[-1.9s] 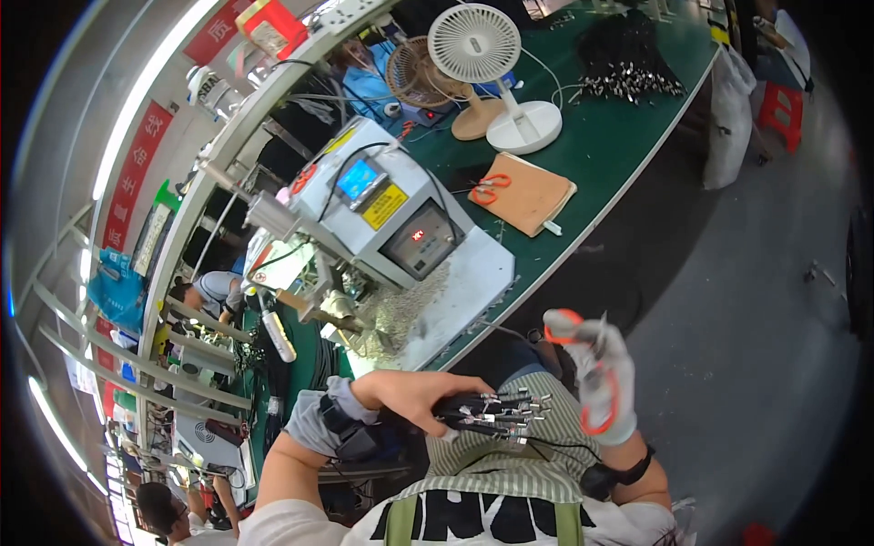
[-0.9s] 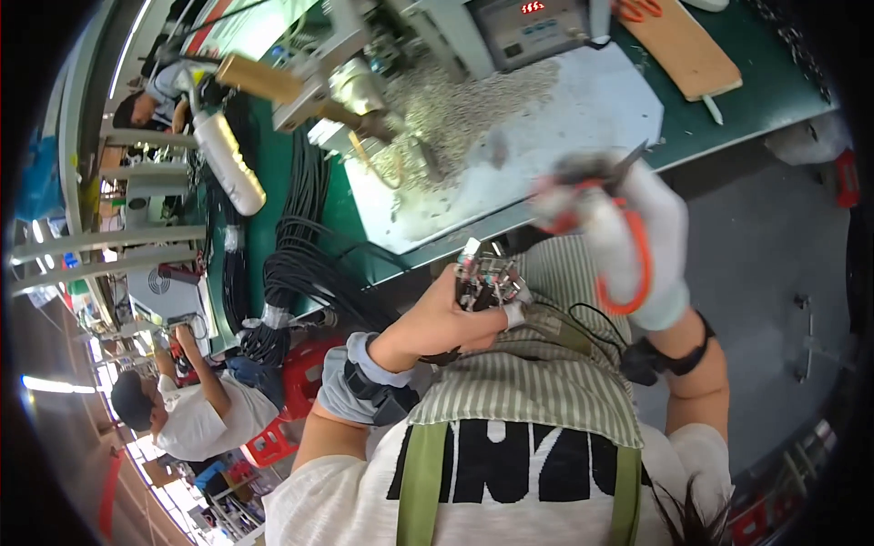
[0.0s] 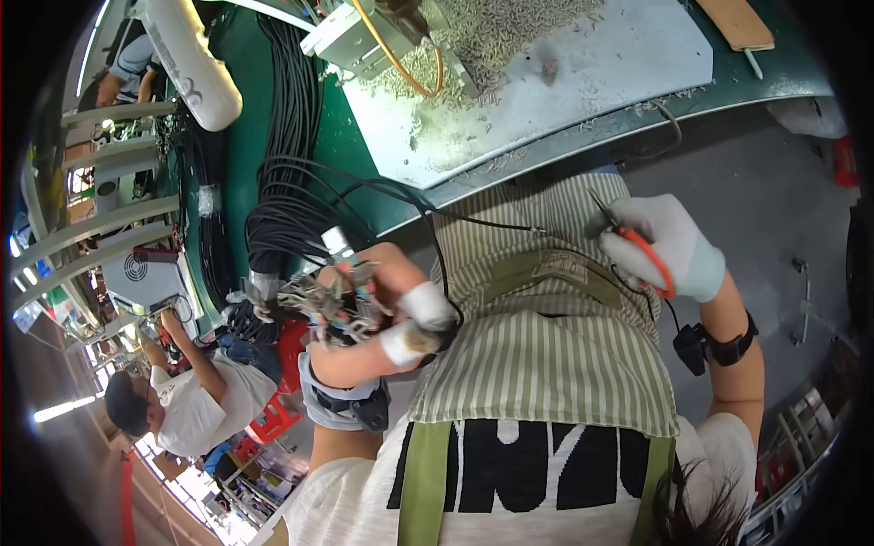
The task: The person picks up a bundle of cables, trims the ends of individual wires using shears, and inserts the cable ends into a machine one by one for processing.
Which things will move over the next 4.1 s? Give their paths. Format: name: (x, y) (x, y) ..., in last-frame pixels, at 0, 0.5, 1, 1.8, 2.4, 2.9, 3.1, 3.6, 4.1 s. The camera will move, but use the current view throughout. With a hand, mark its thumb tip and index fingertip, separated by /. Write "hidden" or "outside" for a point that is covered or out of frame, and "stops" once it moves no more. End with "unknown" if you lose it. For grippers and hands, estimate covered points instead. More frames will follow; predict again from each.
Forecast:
bundle of black cables with metal connectors: (344, 303) (515, 213) (524, 214) (502, 256) (493, 217) (479, 242) (464, 211) (428, 197) (429, 173)
orange-handled shears: (631, 243) (645, 270) (660, 233) (621, 247) (613, 268) (598, 280) (584, 260) (553, 245) (510, 62)
left hand: (422, 359)/(421, 300) (554, 226)/(544, 192) (577, 270)/(575, 234) (567, 286)/(575, 254) (561, 236)/(541, 219) (542, 236)/(527, 192) (529, 227)/(514, 199) (484, 206)/(474, 196) (440, 88)/(434, 89)
right hand: (611, 249)/(608, 246) (624, 248)/(619, 243) (635, 218)/(638, 250) (589, 259)/(589, 265) (615, 252)/(627, 225) (581, 264)/(596, 256) (576, 241)/(587, 230) (521, 225)/(534, 231) (473, 55)/(503, 77)

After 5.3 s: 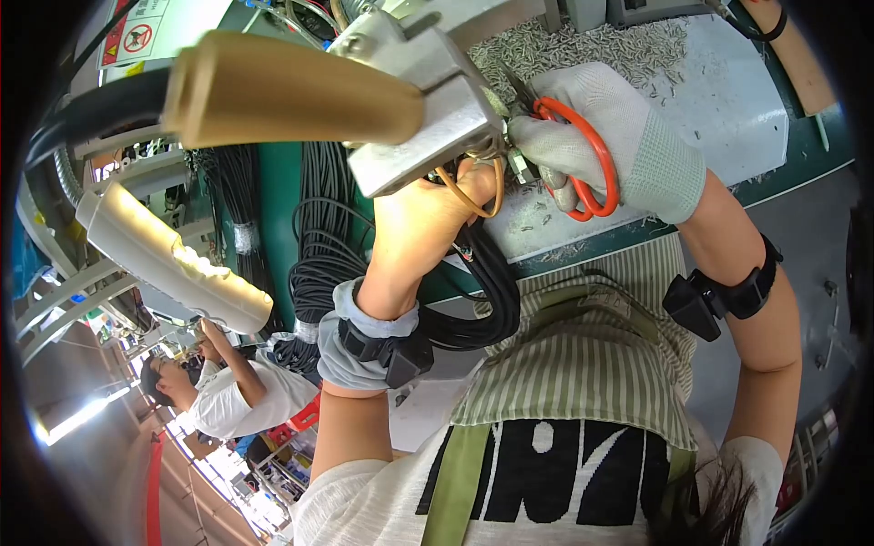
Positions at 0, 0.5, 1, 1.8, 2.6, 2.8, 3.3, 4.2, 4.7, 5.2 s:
bundle of black cables with metal connectors: (489, 270) (456, 268) (471, 315) (516, 333) (518, 359) (494, 339) (463, 323) (499, 300) (507, 317) (461, 309)
orange-handled shears: (560, 136) (711, 199) (700, 254) (665, 347) (618, 375) (604, 372) (641, 297) (595, 167) (598, 178) (633, 390)
single black cable with metal connector: hidden (563, 178) (499, 195) stops
left hand: (497, 168)/(483, 167) (422, 178)/(427, 170) (474, 246)/(486, 244) (581, 340)/(570, 305) (569, 346)/(565, 328) (564, 340)/(542, 308) (459, 232)/(451, 238) (507, 192)/(499, 213) (517, 207)/(505, 233) (500, 324)/(502, 308)
right hand: (515, 139)/(545, 158) (688, 173)/(681, 179) (526, 355)/(500, 338) (630, 351)/(627, 362) (598, 363)/(600, 338) (596, 336)/(600, 313) (608, 271)/(612, 281) (551, 171)/(584, 185) (570, 217)/(574, 199) (591, 404)/(621, 407)

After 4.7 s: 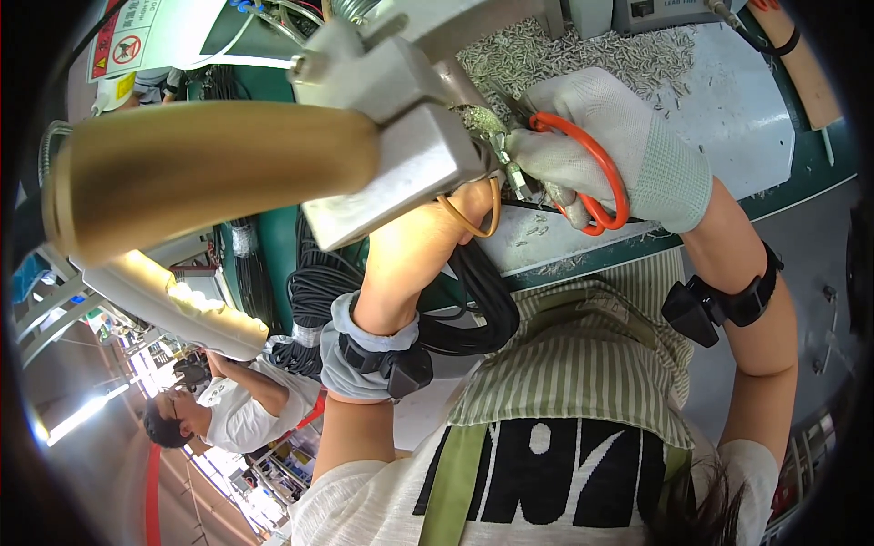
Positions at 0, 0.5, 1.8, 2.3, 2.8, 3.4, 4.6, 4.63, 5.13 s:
bundle of black cables with metal connectors: (485, 280) (444, 278) (455, 312) (484, 320) (463, 281) (468, 313) (459, 301) (464, 304) (471, 308)
orange-handled shears: (563, 147) (611, 344) (515, 364) (569, 324) (631, 295) (618, 351) (593, 349) stops
left hand: (487, 178)/(477, 202) (481, 290)/(482, 275) (435, 255)/(478, 242) (473, 255)/(508, 246) (524, 295)/(530, 291) (522, 327)/(523, 307) (533, 311)/(510, 268) (536, 311)/(513, 269) (540, 307)/(518, 280)
right hand: (538, 184)/(542, 169) (569, 357)/(603, 364) (517, 333)/(497, 311) (549, 300)/(548, 295) (604, 282)/(609, 253) (608, 336)/(596, 302) (597, 315)/(604, 302) (596, 319)/(602, 304) (584, 312)/(588, 295)

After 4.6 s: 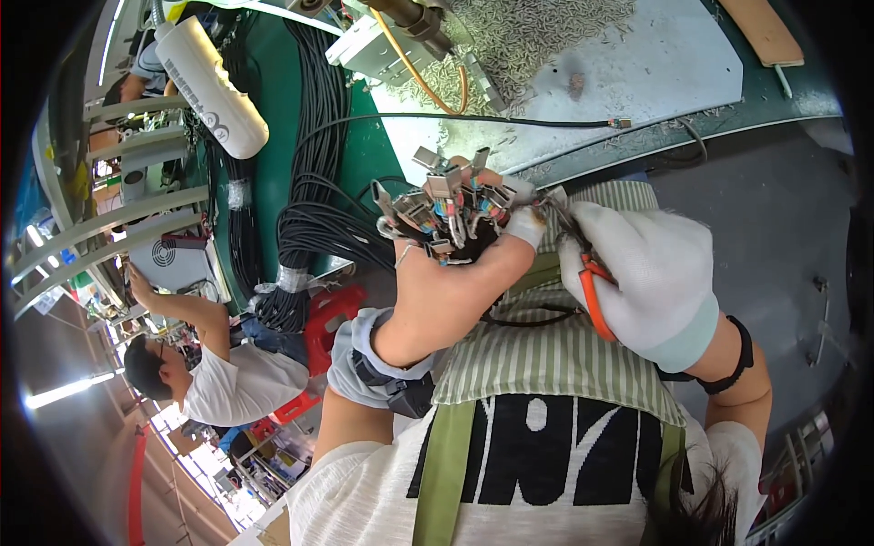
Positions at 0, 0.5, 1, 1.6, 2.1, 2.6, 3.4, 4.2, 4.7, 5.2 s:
bundle of black cables with metal connectors: (453, 221) (461, 223) (449, 237) (460, 211) (476, 219) (445, 202) (498, 336) (475, 227) (462, 206) (462, 214)
orange-handled shears: (589, 270) (583, 270) (605, 172) (544, 95) (544, 102) (619, 125) (637, 273) (603, 271) (579, 261) (601, 134)
left hand: (526, 233)/(503, 188) (530, 227)/(507, 197) (450, 149)/(446, 147) (469, 117)/(459, 119) (478, 132)/(468, 123) (432, 125)/(440, 131) (548, 290)/(541, 282) (544, 231)/(517, 180) (520, 222)/(500, 189) (443, 132)/(434, 121)
right hand: (587, 243)/(592, 220) (574, 239)/(577, 217) (569, 156)/(590, 182) (499, 94)/(534, 113) (508, 107)/(531, 120) (596, 103)/(606, 116) (594, 273)/(607, 287) (582, 259)/(588, 239) (567, 230)/(574, 215) (568, 113)/(582, 135)

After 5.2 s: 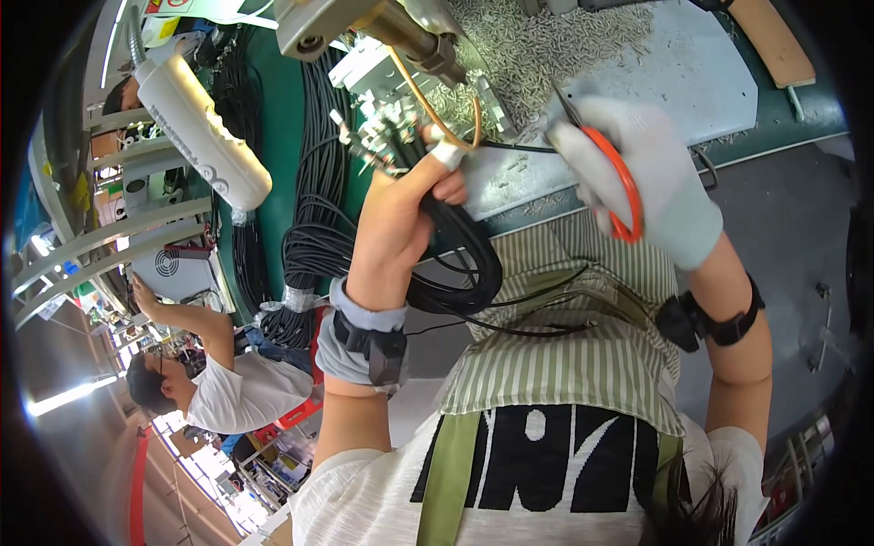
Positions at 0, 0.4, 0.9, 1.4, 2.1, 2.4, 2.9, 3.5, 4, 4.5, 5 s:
bundle of black cables with metal connectors: (464, 235) (474, 220) (476, 227) (476, 225) (401, 272) (461, 284) (455, 281) (497, 259) (463, 222) (485, 246) (484, 259)
orange-handled shears: (601, 157) (547, 106) (547, 110) (544, 110) (471, 221) (639, 245) (548, 288) (645, 252) (599, 271) (603, 296) (586, 289)
left hand: (445, 154)/(436, 142) (472, 135)/(463, 131) (476, 137)/(472, 132) (473, 132)/(472, 133) (578, 283)/(591, 262) (404, 219)/(443, 205) (393, 245)/(445, 205) (559, 255)/(556, 232) (541, 234)/(523, 215) (553, 237)/(533, 208) (540, 248)/(525, 223)
right hand: (569, 138)/(583, 157) (507, 98)/(538, 125) (503, 106)/(536, 130) (504, 108)/(533, 126) (518, 131)/(512, 72) (581, 229)/(575, 186) (529, 260)/(524, 241) (612, 228)/(621, 241) (595, 236)/(603, 216) (582, 276)/(593, 257) (579, 261)/(585, 241)

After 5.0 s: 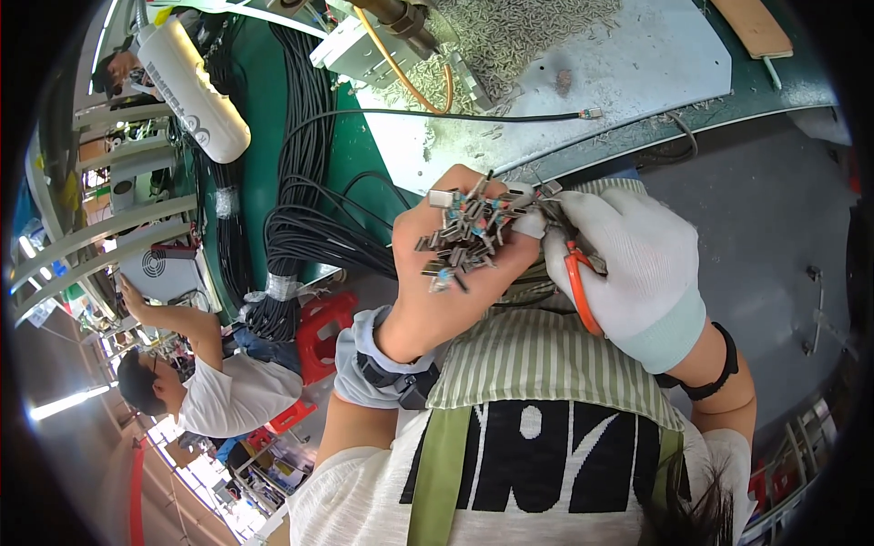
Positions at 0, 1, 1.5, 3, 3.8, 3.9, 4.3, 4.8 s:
bundle of black cables with metal connectors: (467, 235) (460, 205) (463, 223) (437, 233) (455, 235) (466, 242) (491, 217) (472, 304)
orange-handled shears: (575, 262) (530, 87) (528, 98) (515, 258) (541, 284) (599, 244) (635, 213) (612, 239)
left hand: (524, 222)/(508, 196) (457, 109)/(450, 102) (461, 123)/(452, 117) (396, 182)/(438, 162) (425, 179)/(482, 165) (447, 186)/(493, 171) (539, 219)/(536, 186) (515, 244)/(533, 233)
right hand: (566, 233)/(571, 212) (486, 79)/(519, 105) (487, 107)/(513, 111) (495, 235)/(481, 213) (537, 254)/(522, 237) (557, 230)/(547, 209) (600, 202)/(590, 195) (574, 245)/(565, 238)

